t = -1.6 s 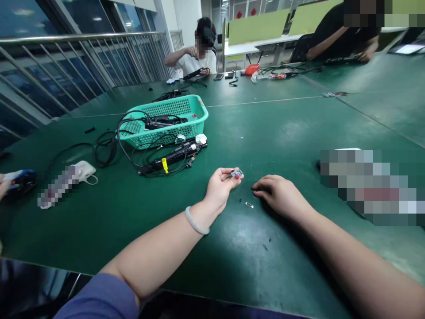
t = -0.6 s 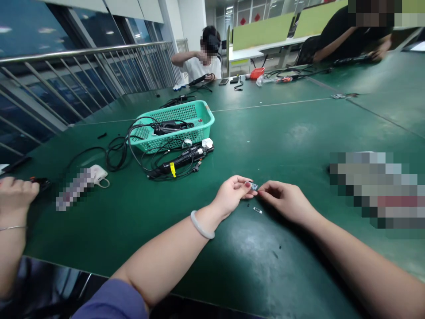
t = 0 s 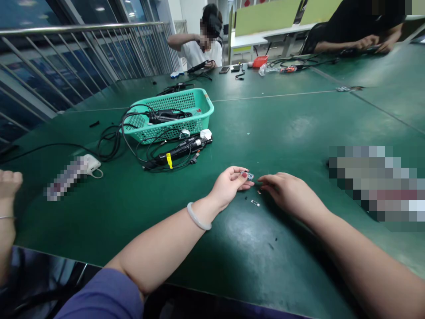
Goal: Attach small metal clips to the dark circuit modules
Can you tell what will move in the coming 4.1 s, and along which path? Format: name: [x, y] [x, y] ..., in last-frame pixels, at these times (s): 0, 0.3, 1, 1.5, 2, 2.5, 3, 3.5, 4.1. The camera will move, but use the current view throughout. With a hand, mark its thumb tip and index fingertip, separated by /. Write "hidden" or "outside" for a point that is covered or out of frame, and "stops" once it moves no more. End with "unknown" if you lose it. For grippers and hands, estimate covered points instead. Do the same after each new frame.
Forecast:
left hand: [249, 174]/[246, 172] [253, 177]/[244, 173] [256, 182]/[243, 175] [255, 180]/[243, 174] [256, 180]/[244, 175] [250, 177]/[247, 174] [248, 177]/[248, 172] [251, 179]/[253, 175] [257, 181]/[251, 176]
right hand: [262, 187]/[258, 184] [261, 190]/[259, 194] [261, 184]/[260, 189] [265, 181]/[263, 182] [274, 181]/[266, 184] [266, 184]/[265, 189] [270, 182]/[264, 185] [263, 187]/[261, 192] [262, 192]/[260, 198]

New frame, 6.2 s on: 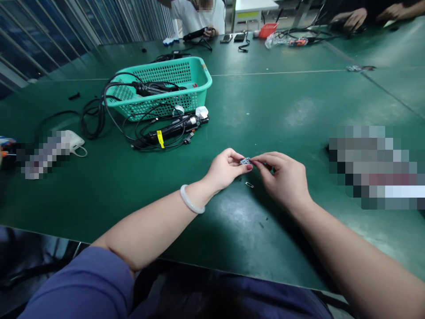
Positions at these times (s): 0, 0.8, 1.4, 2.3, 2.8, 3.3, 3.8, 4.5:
rectangular metal loop clip: [250, 184] [256, 164] [258, 177] [255, 187] stops
left hand: [257, 167]/[242, 160] [254, 167]/[241, 161] [255, 162]/[244, 158] [255, 159]/[245, 158] [249, 154]/[242, 155] [252, 157]/[242, 157] [257, 166]/[244, 159] [251, 157]/[241, 156]
right hand: [258, 162]/[250, 164] [262, 167]/[261, 168] [265, 172]/[261, 177] [262, 163]/[262, 167] [265, 167]/[258, 173] [260, 169]/[258, 173] [256, 164]/[254, 164] [259, 166]/[256, 160]

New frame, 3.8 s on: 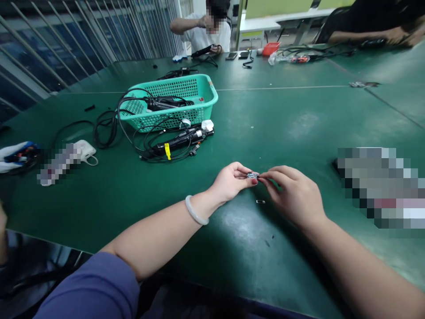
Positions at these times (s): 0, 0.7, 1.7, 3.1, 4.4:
small dark circuit module: [253, 175] [250, 171] [250, 170] [254, 178] [180, 185]
rectangular metal loop clip: [260, 201] [260, 201] [254, 192] [258, 175] hidden
left hand: [262, 181]/[249, 173] [256, 172]/[247, 170] [256, 171]/[246, 169] [265, 187]/[252, 175] [192, 187]/[188, 187]
right hand: [262, 179]/[260, 179] [265, 180]/[261, 175] [255, 195]/[254, 195] [265, 175]/[259, 179] [258, 179]/[251, 178]

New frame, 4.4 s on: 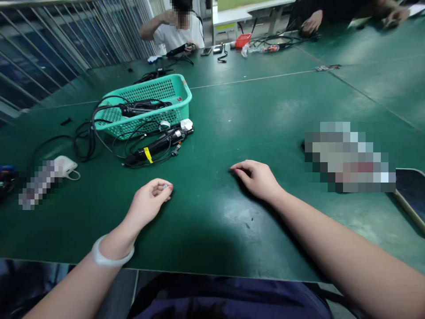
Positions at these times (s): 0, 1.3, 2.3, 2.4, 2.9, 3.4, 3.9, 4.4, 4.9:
small dark circuit module: [163, 187] hidden [214, 165] [216, 166] [224, 170] [227, 173] stops
left hand: [175, 187]/[172, 188] [210, 167]/[215, 165] [216, 167]/[218, 159] [220, 170]/[220, 159] [228, 175]/[228, 163] [230, 177]/[231, 164] [231, 177]/[232, 163] [231, 177]/[232, 162] [230, 181]/[233, 164]

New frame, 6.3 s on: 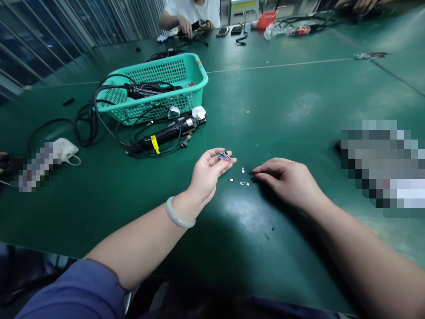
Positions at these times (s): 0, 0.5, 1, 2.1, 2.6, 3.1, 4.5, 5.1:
small dark circuit module: [224, 156] [228, 161] [231, 161] [240, 165] [247, 172] [249, 179] [241, 167] [240, 171]
tiny metal contact clip: [243, 170] [243, 170] [243, 170] [249, 167] [255, 171] [252, 174] hidden hidden
left hand: [229, 159]/[224, 151] [236, 163]/[233, 154] [233, 163]/[236, 151] [248, 173]/[236, 163] [251, 172]/[248, 166] [253, 173]/[253, 174] [244, 168]/[241, 159] [251, 177]/[241, 167]
right hand: [257, 174]/[254, 174] [249, 183]/[243, 181] [252, 180]/[243, 186] [257, 165]/[253, 171] [262, 165]/[258, 172] [257, 173]/[254, 182] [262, 162]/[253, 164] [249, 169]/[237, 171]

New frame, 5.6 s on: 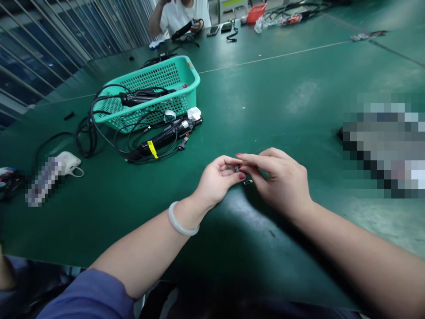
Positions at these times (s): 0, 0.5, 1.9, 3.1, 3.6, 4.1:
small dark circuit module: [237, 169] [237, 162] [239, 168] [242, 168] [242, 167] [232, 159]
left hand: [250, 177]/[239, 165] [240, 165]/[233, 159] [248, 175]/[240, 164] [250, 176]/[243, 162] [248, 173]/[244, 161] [235, 161]/[235, 152]
right hand: [247, 164]/[237, 157] [265, 160]/[252, 144] [253, 166]/[246, 168] [250, 169]/[251, 169] [251, 169]/[250, 172] [248, 183]/[245, 184]

